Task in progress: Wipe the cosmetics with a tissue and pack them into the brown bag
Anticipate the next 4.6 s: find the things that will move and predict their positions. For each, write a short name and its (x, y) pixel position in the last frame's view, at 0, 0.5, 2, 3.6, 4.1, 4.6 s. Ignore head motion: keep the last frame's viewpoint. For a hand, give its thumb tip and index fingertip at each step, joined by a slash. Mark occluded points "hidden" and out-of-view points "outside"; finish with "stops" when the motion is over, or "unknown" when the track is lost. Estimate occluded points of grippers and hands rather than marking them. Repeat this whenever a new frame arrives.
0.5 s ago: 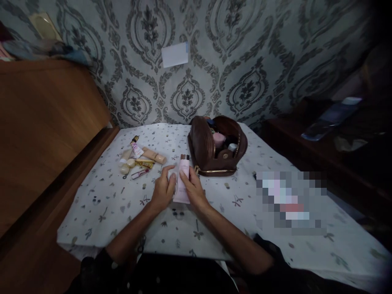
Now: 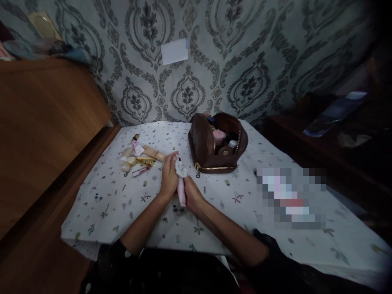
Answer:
pale pink cosmetic tube: (181, 187) hidden (186, 189) (258, 100) (248, 102) (219, 116)
white tissue: (181, 169) (192, 180) (171, 178) (213, 115) hidden hidden
left hand: (174, 156)/(179, 153) (190, 183)/(196, 172) (177, 172)/(172, 161) (211, 116)/(213, 117) unknown

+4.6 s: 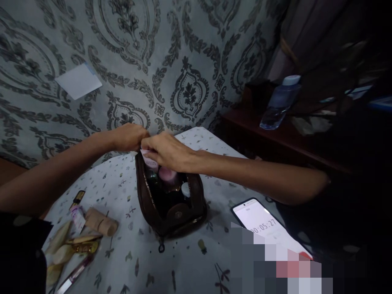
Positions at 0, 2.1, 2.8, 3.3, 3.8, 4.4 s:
white tissue: hidden outside (82, 220) hidden hidden outside
slim gold cosmetic tube: (85, 238) (85, 238) (85, 238) (85, 238) (81, 245) outside

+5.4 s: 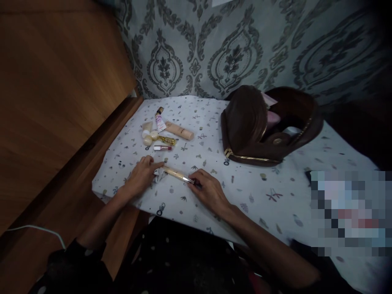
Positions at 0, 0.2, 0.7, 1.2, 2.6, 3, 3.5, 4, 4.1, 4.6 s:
white tissue: (158, 173) (152, 170) (179, 176) (163, 172) (158, 162) (183, 177) (164, 159) (171, 160) (164, 156) (187, 172)
slim gold cosmetic tube: (178, 176) (176, 175) (183, 180) (177, 177) (177, 169) (189, 174) (187, 156) (183, 161) (182, 163) (188, 151)
left hand: (150, 173)/(163, 164) (147, 168)/(155, 159) (166, 178)/(181, 173) (154, 177)/(168, 165) (149, 166)/(160, 153) (172, 177)/(185, 168) (167, 156)/(165, 158) (183, 154)/(176, 157) (175, 148)/(167, 151) (196, 167)/(189, 169)
right hand: (191, 183)/(188, 181) (190, 183)/(186, 178) (190, 183)/(187, 183) (190, 182)/(187, 182) (193, 177)/(189, 175) (193, 178)/(190, 177) (197, 169)/(196, 168) (195, 176)/(192, 174) (193, 178)/(190, 175) (192, 176)/(189, 179)

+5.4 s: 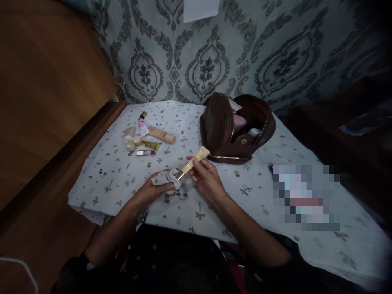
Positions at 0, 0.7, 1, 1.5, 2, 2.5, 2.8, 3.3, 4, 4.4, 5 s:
white tissue: (167, 180) (169, 186) (170, 187) (181, 164) (219, 152) (241, 105) (243, 97) (245, 99) (243, 102) stops
slim gold cosmetic tube: (192, 163) (191, 163) (189, 166) (220, 156) (289, 137) (322, 64) (273, 78) (242, 94) (237, 92) (232, 94) hidden
left hand: (178, 185)/(176, 180) (175, 183)/(180, 194) (175, 182)/(180, 192) (197, 161)/(188, 177) (231, 146)/(220, 166) (250, 101)/(247, 102) (257, 98)/(247, 101) (258, 101)/(245, 107) (257, 100)/(246, 106) (254, 101)/(246, 104) (255, 98)/(246, 102)
right hand: (193, 159)/(187, 159) (182, 175)/(178, 174) (178, 184)/(172, 178) (213, 157)/(202, 153) (319, 120)/(297, 130) (353, 42)/(336, 59) (286, 62)/(276, 71) (249, 86)/(241, 86) (243, 87)/(236, 87) (238, 86)/(231, 87) (238, 93)/(232, 97)

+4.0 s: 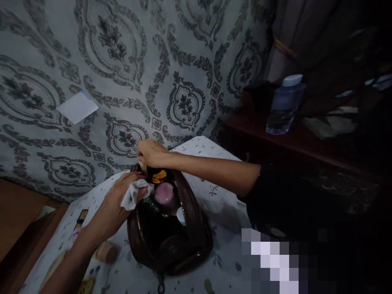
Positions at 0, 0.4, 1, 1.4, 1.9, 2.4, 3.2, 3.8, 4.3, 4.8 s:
white tissue: (135, 194) (135, 193) (133, 193) (105, 189) (101, 200) (92, 213) (62, 249) outside outside outside
left hand: (146, 186)/(148, 188) (145, 188)/(148, 184) (143, 186)/(145, 185) (117, 180)/(128, 179) (112, 191)/(126, 185) (102, 204)/(117, 198) (72, 242)/(89, 235) outside outside outside
right hand: (143, 160)/(141, 160) (143, 158)/(140, 159) (142, 169)/(140, 173) (141, 173)/(139, 176) (146, 174)/(140, 181) (146, 177)/(140, 184) (138, 180)/(141, 186) (83, 201)/(86, 202) (74, 288)/(74, 275) (70, 243)/(81, 229)

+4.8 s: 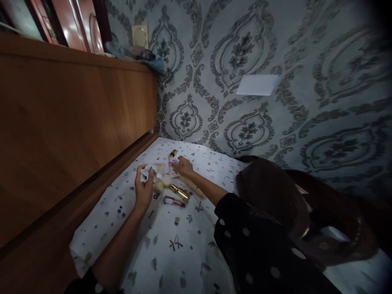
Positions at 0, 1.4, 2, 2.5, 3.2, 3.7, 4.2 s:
white tissue: (148, 172) (207, 242) (171, 224) (200, 240) (196, 250) (176, 241) (178, 237)
small white and purple tube: (173, 165) (212, 241) (192, 232) (207, 244) (201, 241) (194, 236) (196, 238)
left hand: (152, 168)/(150, 168) (199, 238)/(211, 234) (166, 221)/(176, 217) (192, 234)/(204, 235) (182, 243)/(200, 236) (167, 236)/(185, 228) (175, 231)/(187, 221)
right hand: (173, 163)/(177, 161) (202, 242)/(201, 234) (200, 242)/(200, 233) (200, 244)/(202, 242) (201, 245)/(198, 238) (201, 245)/(200, 240) (205, 245)/(205, 250)

